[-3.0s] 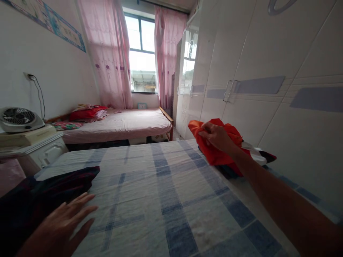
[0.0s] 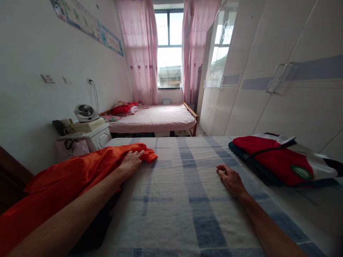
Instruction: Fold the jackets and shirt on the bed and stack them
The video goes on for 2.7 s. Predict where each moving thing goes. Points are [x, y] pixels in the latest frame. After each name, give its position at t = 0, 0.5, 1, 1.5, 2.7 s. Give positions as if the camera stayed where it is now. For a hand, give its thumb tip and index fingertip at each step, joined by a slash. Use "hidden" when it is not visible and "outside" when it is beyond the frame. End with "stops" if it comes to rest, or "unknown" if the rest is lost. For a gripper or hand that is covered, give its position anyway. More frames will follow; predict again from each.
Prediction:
orange shirt: [80, 180] [126, 160] [121, 154] stops
red, white and navy jacket: [281, 157] [281, 157] [279, 157] [283, 158] [187, 187]
left hand: [140, 162]/[141, 161] [147, 162]/[147, 157] [163, 188]/[165, 179] [163, 187]/[167, 179] [166, 188]/[165, 172]
right hand: [219, 171]/[217, 170] [222, 167]/[218, 166] [273, 150]/[278, 154] [267, 149]/[277, 154] [189, 162]/[189, 158]

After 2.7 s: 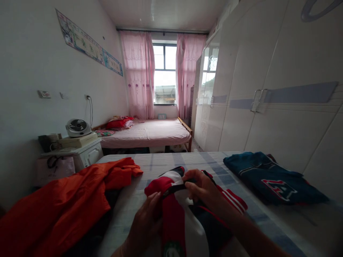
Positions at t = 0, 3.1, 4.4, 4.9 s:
red, white and navy jacket: [185, 211] [63, 216] hidden hidden
left hand: [163, 213]/[162, 193] [71, 197]/[79, 188] unknown
right hand: [186, 181]/[186, 178] [229, 186]/[227, 186] [247, 168]/[249, 166] [245, 167]/[254, 167]

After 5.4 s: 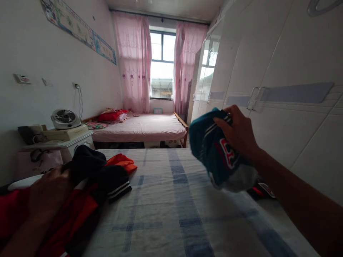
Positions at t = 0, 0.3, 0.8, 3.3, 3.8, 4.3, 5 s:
red, white and navy jacket: [67, 196] [42, 205] stops
teal and grey varsity jacket: [220, 150] [146, 214] [153, 207] [109, 180] stops
black jacket with red print: [263, 191] [263, 191] [263, 191] [257, 170] [254, 170] [253, 170] [216, 131]
left hand: [69, 175]/[71, 176] [77, 171]/[78, 158] [154, 220]/[157, 212] [147, 207]/[150, 199] [145, 208]/[150, 199] [149, 205]/[153, 199] [147, 200]/[149, 189]
right hand: [216, 121]/[221, 118] [185, 173]/[187, 170] [211, 181]/[209, 180] [252, 171]/[256, 169] [248, 166]/[260, 167] [249, 167]/[257, 167] [234, 108]/[235, 108]

